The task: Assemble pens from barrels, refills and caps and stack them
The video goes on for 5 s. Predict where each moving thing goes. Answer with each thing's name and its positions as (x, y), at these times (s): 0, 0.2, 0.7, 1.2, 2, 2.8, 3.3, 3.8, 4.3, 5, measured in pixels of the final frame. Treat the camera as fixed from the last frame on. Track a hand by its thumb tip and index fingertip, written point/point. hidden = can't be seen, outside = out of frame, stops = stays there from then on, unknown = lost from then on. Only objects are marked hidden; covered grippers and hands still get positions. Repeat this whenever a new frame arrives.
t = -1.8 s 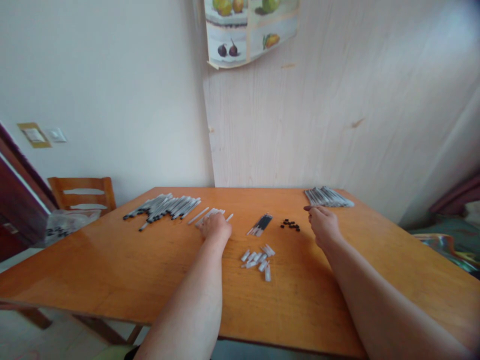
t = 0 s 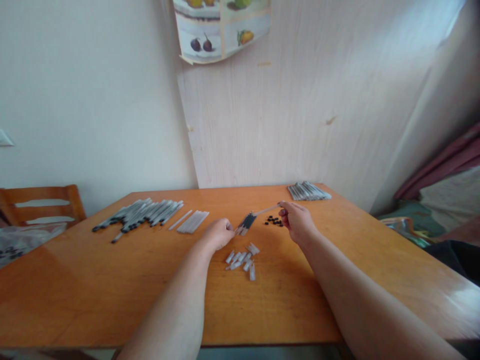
translucent pen barrel: (268, 209) (268, 209) (268, 210) (277, 205) (279, 204) (262, 210) (246, 208) (238, 210) (231, 216) (236, 218)
thin black ink refill: (241, 224) (241, 224) (241, 224) (243, 219) (247, 218) (249, 212) hidden hidden hidden hidden
left hand: (231, 234)/(231, 234) (230, 234)/(230, 235) (228, 231)/(228, 235) (231, 226)/(231, 229) (234, 225)/(234, 227) (234, 216)/(233, 215) (241, 211)/(241, 210) (235, 205)/(236, 208) (237, 209)/(238, 208) (243, 213)/(245, 214)
right hand: (281, 202)/(281, 207) (281, 202)/(281, 206) (282, 203)/(282, 207) (290, 201)/(291, 204) (295, 199)/(295, 203) (277, 208)/(277, 208) (267, 213)/(265, 213) (266, 213)/(266, 215) (273, 223)/(267, 220) (272, 227)/(269, 228)

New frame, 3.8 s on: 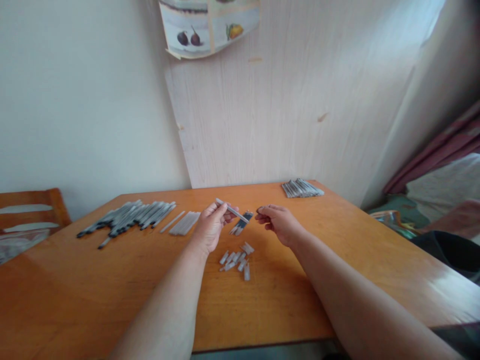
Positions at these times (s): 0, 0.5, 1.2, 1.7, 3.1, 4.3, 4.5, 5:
translucent pen barrel: (231, 210) (224, 216) (230, 218) (240, 221) (242, 222) stops
small black end cap: hidden hidden (263, 219) (256, 211) (252, 216) (253, 218) stops
left hand: (228, 205)/(230, 208) (230, 209)/(231, 208) (236, 213)/(239, 213) (246, 221)/(249, 219) (250, 226)/(254, 222) (251, 228)/(256, 227) stops
right hand: (260, 212)/(260, 214) (268, 221)/(262, 218) (267, 226)/(264, 227) (258, 214)/(257, 214) (255, 219)/(254, 217) (253, 215)/(261, 227) (256, 210)/(261, 226) (254, 217)/(260, 227)

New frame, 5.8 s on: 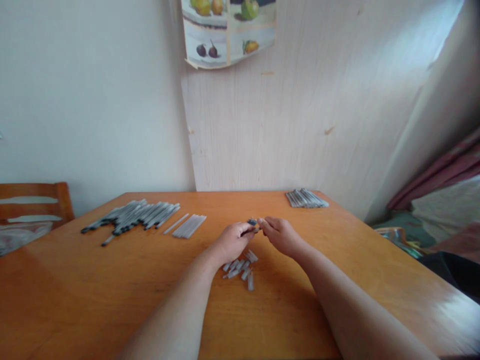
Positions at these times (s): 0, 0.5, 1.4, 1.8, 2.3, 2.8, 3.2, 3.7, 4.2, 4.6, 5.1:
translucent pen barrel: (249, 230) (250, 231) (252, 229) (252, 230) (253, 228) (253, 228) (252, 229) (249, 226) (239, 218) (238, 217) (231, 217)
small black end cap: (259, 225) (261, 227) (262, 221) (263, 222) (264, 221) (265, 221) (265, 221) (260, 216) (245, 205) (243, 204) (229, 198)
clear pen cap: (253, 256) (253, 256) (253, 256) (253, 256) (253, 256) (253, 256) (253, 256) (253, 256) (253, 256) (255, 252) (255, 242)
left hand: (256, 234)/(262, 233) (255, 235)/(261, 233) (256, 233)/(255, 240) (255, 234)/(254, 240) (255, 230)/(255, 238) (255, 233)/(254, 240) (255, 234)/(255, 238) (252, 230)/(251, 233) (243, 221)/(242, 226) (242, 220)/(242, 225) (237, 215)/(235, 218)
right hand: (260, 222)/(266, 235) (261, 220)/(266, 234) (262, 220)/(266, 231) (263, 218)/(267, 229) (264, 216)/(268, 227) (264, 215)/(268, 225) (264, 215)/(268, 226) (267, 214)/(267, 222) (258, 253)/(258, 252) (260, 253)/(260, 252) (259, 244)/(262, 246)

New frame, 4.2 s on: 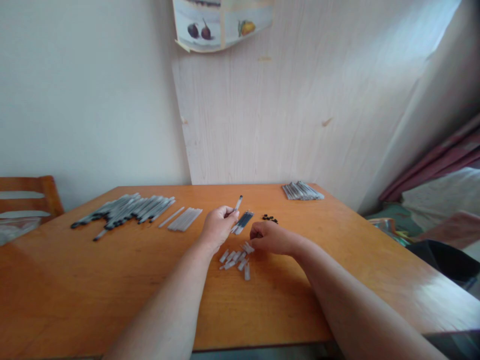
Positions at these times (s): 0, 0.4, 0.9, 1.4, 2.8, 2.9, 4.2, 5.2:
translucent pen barrel: (235, 210) (234, 209) (227, 209) (224, 208) (229, 210) stops
small black end cap: (241, 197) (239, 196) (225, 190) (211, 193) (215, 196) stops
clear pen cap: (249, 247) (251, 243) (251, 233) (243, 228) (244, 224) (244, 224) (248, 221) (249, 220)
left hand: (240, 213)/(238, 218) (239, 212)/(238, 217) (233, 207)/(231, 210) (229, 203)/(226, 207) (234, 206)/(231, 210) stops
right hand: (255, 244)/(255, 243) (257, 245)/(256, 243) (255, 236)/(258, 237) (246, 231)/(249, 235) (245, 229)/(248, 231) (246, 227)/(249, 230) (250, 224)/(252, 227) (250, 223)/(252, 226)

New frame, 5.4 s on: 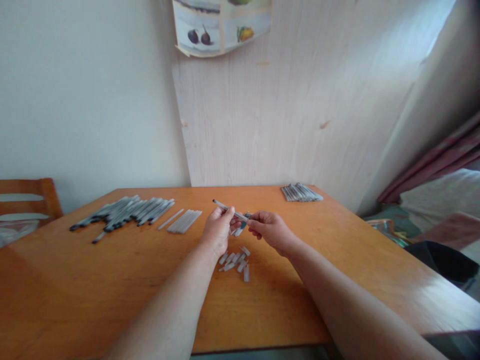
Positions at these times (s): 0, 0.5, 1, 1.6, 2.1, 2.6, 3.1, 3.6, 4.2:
translucent pen barrel: (231, 211) (231, 211) (230, 211) (236, 209) (263, 195) (290, 190) (310, 187) (307, 186) (303, 187)
small black end cap: (214, 201) (211, 201) (211, 202) (215, 202) (248, 184) (278, 181) (300, 178) hidden hidden
clear pen cap: (247, 220) (249, 218) (249, 217) (253, 215) (275, 204) (300, 198) (318, 193) hidden hidden
left hand: (235, 208)/(233, 211) (233, 207)/(230, 210) (231, 208)/(229, 210) (225, 204)/(227, 211) (220, 210)/(220, 216) (221, 211)/(221, 216) stops
right hand: (249, 225)/(250, 226) (251, 221)/(252, 224) (252, 221)/(253, 223) (256, 218)/(257, 221) (277, 206)/(276, 209) unknown

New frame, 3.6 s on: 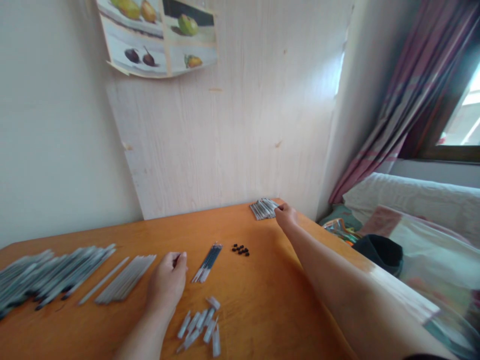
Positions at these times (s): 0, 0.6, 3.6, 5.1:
left hand: (185, 254)/(184, 260) (186, 255)/(185, 261) (187, 254)/(186, 260) (191, 269)/(191, 268)

